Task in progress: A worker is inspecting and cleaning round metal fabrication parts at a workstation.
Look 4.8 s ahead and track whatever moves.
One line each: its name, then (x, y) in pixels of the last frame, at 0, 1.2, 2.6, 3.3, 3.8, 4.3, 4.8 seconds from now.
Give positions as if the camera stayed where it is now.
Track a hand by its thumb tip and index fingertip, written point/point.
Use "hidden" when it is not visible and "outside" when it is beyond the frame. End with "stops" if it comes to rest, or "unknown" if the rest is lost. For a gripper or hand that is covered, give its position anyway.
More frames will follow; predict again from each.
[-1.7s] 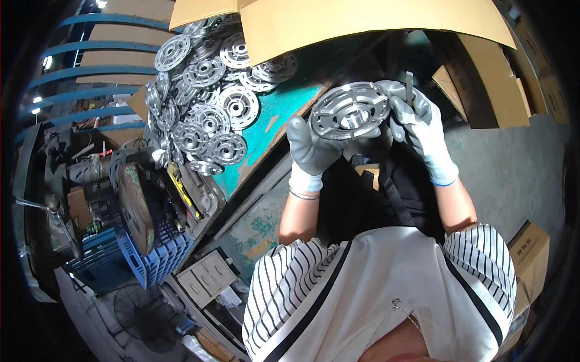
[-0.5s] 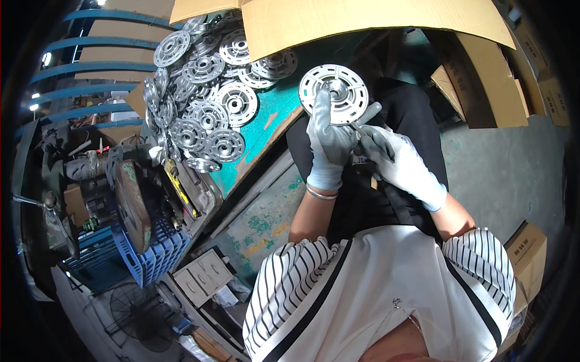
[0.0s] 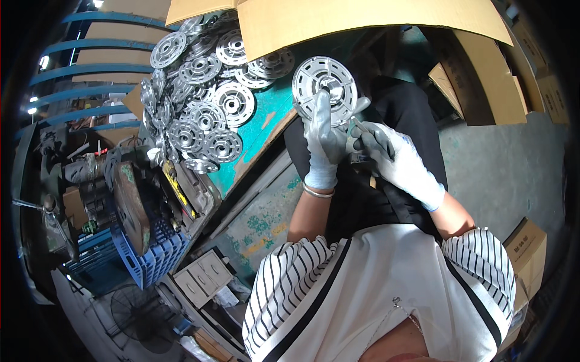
round slotted metal disc: (324, 91) (320, 114) (327, 112) (312, 108) (304, 113) (222, 102) (153, 65)
thin metal scraper: (365, 132) (357, 148) (363, 150) (385, 131) (358, 138) (365, 140) outside
left hand: (345, 110)/(348, 96) (356, 126)/(331, 105) (359, 128)/(332, 105) (320, 123)/(316, 108) (306, 129)/(290, 104) (231, 111)/(211, 92) (173, 62)/(145, 55)
right hand: (367, 150)/(359, 126) (359, 157)/(350, 145) (365, 161)/(358, 146) (380, 141)/(375, 125) (358, 152)/(351, 131) (368, 147)/(364, 135) outside

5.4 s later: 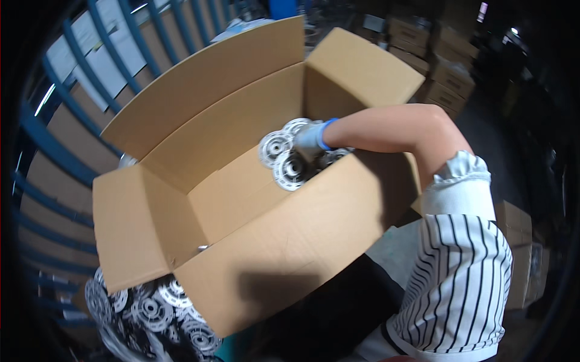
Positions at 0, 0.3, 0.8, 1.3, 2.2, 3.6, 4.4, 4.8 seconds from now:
round slotted metal disc: (335, 158) (333, 166) (316, 213) (303, 339) (310, 350) (301, 342) (309, 343) (312, 345)
thin metal scraper: (343, 180) (331, 163) (307, 129) (344, 237) (366, 317) (346, 339) (350, 337) (357, 348)
left hand: (146, 329)/(106, 324) (160, 340)/(112, 341) outside/(179, 335) (266, 358)/(280, 326) (334, 339)/(309, 339) (320, 336)/(291, 326) outside/(285, 329) (259, 356)/(293, 329)
right hand: (311, 161)/(307, 150) (321, 160)/(317, 149) (318, 186)/(308, 164) (361, 348)/(355, 332) (373, 318)/(355, 324) (353, 343)/(340, 343) (354, 341)/(342, 342) (360, 351)/(351, 353)

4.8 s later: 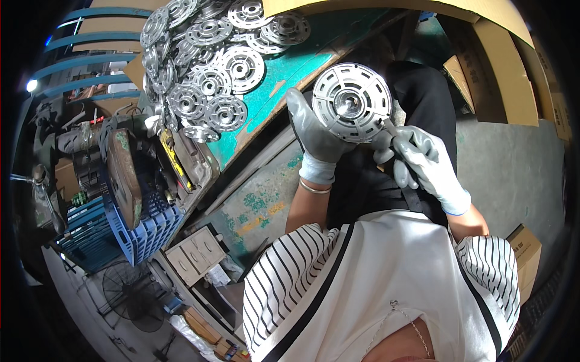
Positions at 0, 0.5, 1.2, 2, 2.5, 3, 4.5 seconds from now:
round slotted metal disc: (352, 103) (374, 99) (349, 84) (352, 82) (352, 83) (373, 96) (350, 82)
thin metal scraper: (397, 136) (415, 85) (376, 125) (378, 122) (380, 123) (412, 86) (393, 117)
left hand: (288, 95)/(343, 78) (308, 112)/(360, 93) (332, 84)/(359, 73) (339, 80)/(362, 74) (341, 83)/(371, 81) (348, 116)/(363, 101) (361, 108)/(351, 90)
right hand: (399, 139)/(385, 143) (399, 101)/(397, 96) (377, 140)/(377, 132) (381, 137)/(382, 129) (381, 136)/(376, 123) (403, 98)/(396, 88) (393, 126)/(388, 114)

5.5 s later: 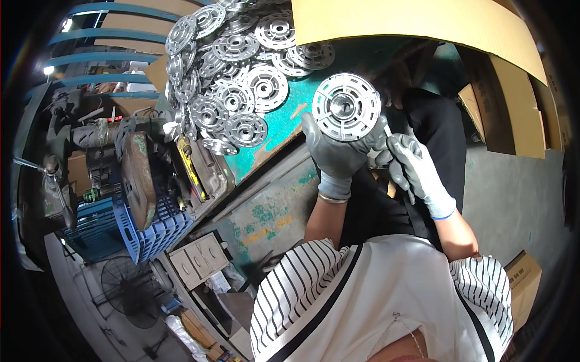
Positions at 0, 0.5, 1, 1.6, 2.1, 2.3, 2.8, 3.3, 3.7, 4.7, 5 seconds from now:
round slotted metal disc: (346, 108) (277, 62) hidden hidden hidden hidden hidden hidden hidden hidden hidden
round slotted metal disc: hidden hidden hidden outside outside outside outside (362, 114) (383, 133) (391, 129) (399, 145)
thin metal scraper: (391, 140) (393, 156) outside outside (346, 21) (332, 8) hidden (467, 99) (463, 133) (455, 129) (448, 98)
left hand: (379, 123)/(349, 97) (292, 67)/(268, 41) (263, 7)/outside (288, 42)/(274, 23) (350, 52)/(338, 29) (348, 51)/(336, 27) (343, 54)/(311, 22) (299, 118)/(354, 79) (316, 120)/(377, 98) (315, 118)/(383, 97) (317, 120)/(386, 103)
right hand: (395, 140)/(382, 147) (396, 157)/(389, 170) outside (401, 14)/(400, 0) (345, 30)/(339, 24) (349, 13)/(351, 8) outside (468, 108)/(453, 93) (474, 138)/(444, 140) (461, 134)/(439, 134) (447, 108)/(434, 99)

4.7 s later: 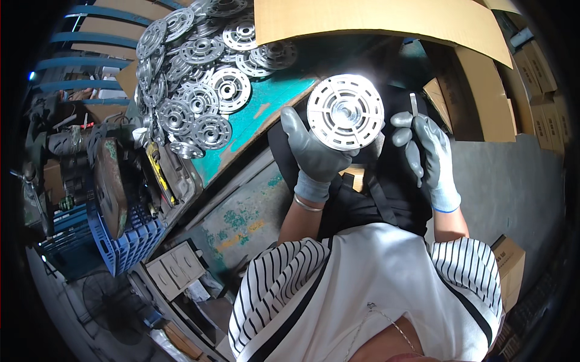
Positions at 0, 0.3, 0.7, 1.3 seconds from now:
round slotted metal disc: (345, 112) (353, 126) (342, 112) (338, 112)
thin metal scraper: (415, 114) (406, 85) (381, 112) (367, 146)
left hand: (276, 113)/(342, 90) (279, 115)/(345, 95) (346, 133)/(346, 115) (334, 114)/(346, 101)
right hand: (421, 118)/(399, 121) (405, 95)/(393, 88) (368, 114)/(364, 119) (367, 157)/(368, 144)

